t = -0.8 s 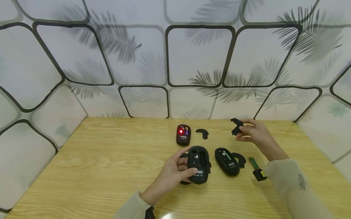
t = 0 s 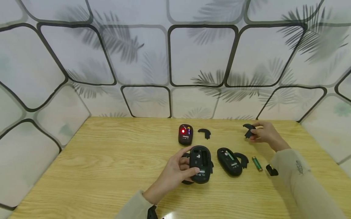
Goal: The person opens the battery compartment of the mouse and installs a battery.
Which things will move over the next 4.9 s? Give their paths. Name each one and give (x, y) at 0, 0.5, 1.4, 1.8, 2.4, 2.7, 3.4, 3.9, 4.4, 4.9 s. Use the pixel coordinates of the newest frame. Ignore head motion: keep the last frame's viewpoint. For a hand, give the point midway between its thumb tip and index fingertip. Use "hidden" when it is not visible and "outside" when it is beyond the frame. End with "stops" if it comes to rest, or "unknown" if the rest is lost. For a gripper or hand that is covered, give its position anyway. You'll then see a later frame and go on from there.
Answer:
black curved battery cover: (250, 130) (250, 131) (243, 133) stops
green AA battery: (257, 164) (257, 164) (257, 164) (257, 164) (257, 164) (257, 164) (257, 164) (257, 163) (255, 150) (247, 145)
right hand: (251, 127) (253, 130) (253, 136) (254, 142) (256, 151) (256, 154) (255, 158) (254, 160) (251, 147) (243, 142)

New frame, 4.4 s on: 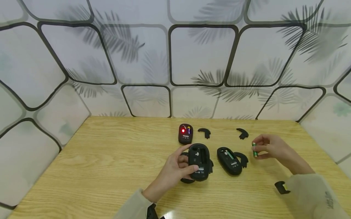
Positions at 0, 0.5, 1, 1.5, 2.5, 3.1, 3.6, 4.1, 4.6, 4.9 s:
green AA battery: (254, 150) (247, 144) (239, 143) (230, 142) (213, 147) (207, 151) (203, 156) (203, 155) (204, 158) (204, 159)
right hand: (251, 146) (243, 141) (236, 139) (228, 138) (212, 141) (206, 145) (205, 144) (199, 154) stops

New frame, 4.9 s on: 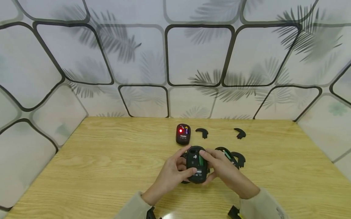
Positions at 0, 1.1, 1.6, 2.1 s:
black wireless mouse: (197, 165) (197, 165) (212, 159) (234, 156)
green AA battery: (201, 159) (201, 159) (216, 153) (237, 150)
left hand: (194, 157) (195, 157) (210, 152) (229, 150)
right hand: (196, 152) (197, 156) (211, 151) (233, 148)

